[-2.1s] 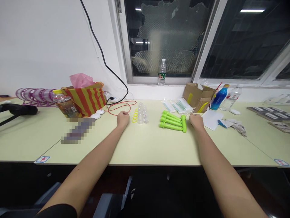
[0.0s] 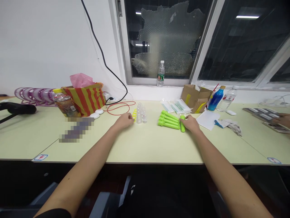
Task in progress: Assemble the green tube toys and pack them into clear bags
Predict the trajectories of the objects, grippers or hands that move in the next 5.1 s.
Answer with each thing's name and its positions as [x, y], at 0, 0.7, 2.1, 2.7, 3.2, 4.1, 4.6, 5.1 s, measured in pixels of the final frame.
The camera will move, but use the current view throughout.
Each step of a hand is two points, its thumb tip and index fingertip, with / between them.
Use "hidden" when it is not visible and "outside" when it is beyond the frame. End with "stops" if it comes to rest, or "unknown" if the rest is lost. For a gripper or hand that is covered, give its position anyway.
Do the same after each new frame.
green tube handle: [183, 124] [153, 127] [157, 126] [159, 124] [159, 125] [155, 122] stops
small yellow ring: [134, 120] [142, 111] [149, 117] [153, 115] [153, 115] [152, 117] [151, 117] [152, 118]
left hand: [133, 120]/[132, 120] [140, 112]/[139, 112] [150, 116]/[146, 115] [151, 122]/[148, 116] [146, 119]/[147, 114] [149, 118]/[150, 118] [151, 119]/[152, 116] [149, 118]/[152, 119]
right hand: [181, 119]/[186, 119] [149, 123]/[143, 115] [150, 118]/[150, 120] [156, 112]/[155, 116] [155, 115]/[154, 118] [150, 123]/[151, 114] [151, 122]/[151, 116] [151, 123]/[152, 119]

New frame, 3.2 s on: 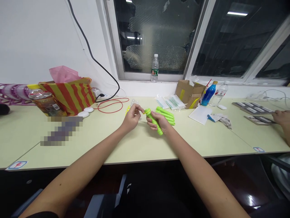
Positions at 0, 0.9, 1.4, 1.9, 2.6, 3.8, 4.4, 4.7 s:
green tube handle: [154, 122] [150, 119] stops
left hand: [141, 116]/[141, 111] [143, 115]/[144, 115] [145, 116]/[146, 113] [144, 115]/[146, 116] [143, 116]/[144, 117] [144, 117]/[146, 115] [140, 117]/[142, 117] [140, 120]/[143, 119]
right hand: [150, 112]/[149, 115] [144, 120]/[145, 111] stops

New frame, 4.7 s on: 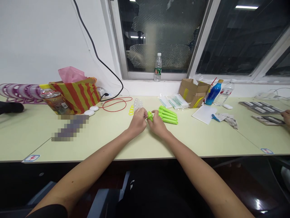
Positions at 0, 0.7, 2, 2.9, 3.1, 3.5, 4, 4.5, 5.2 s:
green tube handle: [151, 117] [151, 117] [151, 116] [149, 127] [146, 128] [144, 127] [143, 129] [146, 126] [148, 126]
small yellow ring: hidden [149, 112] [149, 112] [148, 115] [148, 116] [147, 118] [147, 119] [147, 115] [148, 114]
left hand: [143, 118]/[146, 118] [146, 114]/[147, 112] [145, 114]/[145, 112] [148, 112]/[149, 114] [148, 113]/[149, 114] [145, 114]/[147, 115] [147, 115]/[148, 117] [146, 111]/[148, 113] [146, 111]/[147, 112]
right hand: [149, 120]/[151, 113] [149, 118]/[149, 113] [149, 119]/[151, 110] [153, 115]/[151, 116] [153, 116]/[151, 117] [151, 117]/[150, 120] [152, 119]/[152, 122] [153, 118]/[153, 117] [152, 117]/[152, 117]

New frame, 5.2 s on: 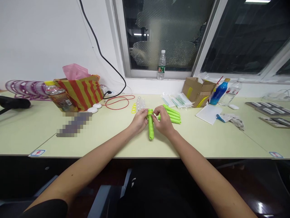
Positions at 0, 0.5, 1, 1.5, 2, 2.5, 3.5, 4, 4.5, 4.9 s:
green tube handle: [151, 125] [150, 126] [149, 124] [148, 124] [146, 125] [147, 121] [153, 117] stops
small yellow ring: [151, 113] [150, 114] [149, 112] [147, 113] [146, 113] [144, 112] [149, 113] hidden hidden hidden
left hand: [149, 110]/[150, 111] [149, 110]/[148, 111] [147, 110]/[149, 109] [147, 111]/[149, 109] [146, 112]/[148, 110] [143, 102]/[145, 107] [149, 111]/[150, 110] [150, 114]/[150, 112] stops
right hand: [155, 116]/[155, 116] [154, 116]/[156, 115] [155, 116]/[157, 114] [153, 117]/[155, 116] [151, 119]/[153, 117] [146, 121]/[147, 122] [150, 121]/[154, 122] [150, 120]/[156, 122] [152, 120]/[153, 118] [151, 119]/[153, 118]

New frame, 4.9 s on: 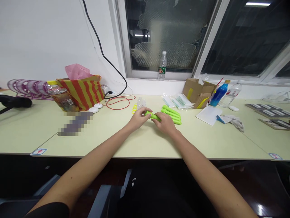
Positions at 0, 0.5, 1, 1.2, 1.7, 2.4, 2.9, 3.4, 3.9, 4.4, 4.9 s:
green tube handle: [154, 117] [158, 122] [156, 122] [158, 123] [160, 122] [163, 119] [163, 120] [160, 123] stops
small white light module: hidden hidden hidden hidden hidden [145, 115] [144, 113] [149, 108] [150, 112] [153, 108] [152, 109]
left hand: [152, 114]/[152, 112] [154, 115]/[153, 112] [152, 114]/[153, 114] [154, 115]/[153, 115] [154, 114]/[153, 115] [141, 106]/[142, 104] [146, 113]/[148, 109] [144, 105]/[143, 103] [146, 108]/[147, 105] [142, 108]/[138, 102] [135, 101]/[133, 101]
right hand: [152, 119]/[154, 119] [155, 117]/[156, 123] [153, 118]/[154, 124] [154, 118]/[154, 124] [157, 113]/[152, 124] [162, 108]/[153, 117] [159, 111]/[153, 116] [154, 120]/[150, 122] [153, 124]/[150, 125] [153, 120]/[150, 121] [153, 121]/[151, 123]

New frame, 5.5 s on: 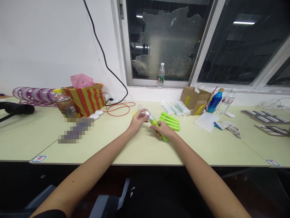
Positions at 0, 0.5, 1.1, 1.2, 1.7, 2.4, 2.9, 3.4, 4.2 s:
green tube handle: [159, 130] [157, 129] [160, 124] [160, 124] [159, 128] [159, 126] [159, 124] [155, 127] [145, 120]
clear plastic cap: [149, 115] [151, 112] [156, 109] [156, 111] [155, 114] [155, 110] [154, 112] [148, 108] [141, 102]
left hand: [149, 116]/[148, 111] [152, 116]/[153, 114] [159, 107]/[159, 106] [160, 101]/[159, 105] [160, 98]/[155, 104] [159, 95]/[155, 102] [159, 95]/[156, 103] [158, 93]/[158, 102] [142, 100]/[145, 104]
right hand: [150, 127]/[154, 130] [148, 126]/[154, 128] [153, 119]/[155, 124] [153, 120]/[156, 123] [150, 123]/[156, 127] [153, 121]/[156, 128] [151, 122]/[158, 128] [149, 123]/[154, 131] [164, 109]/[167, 107]

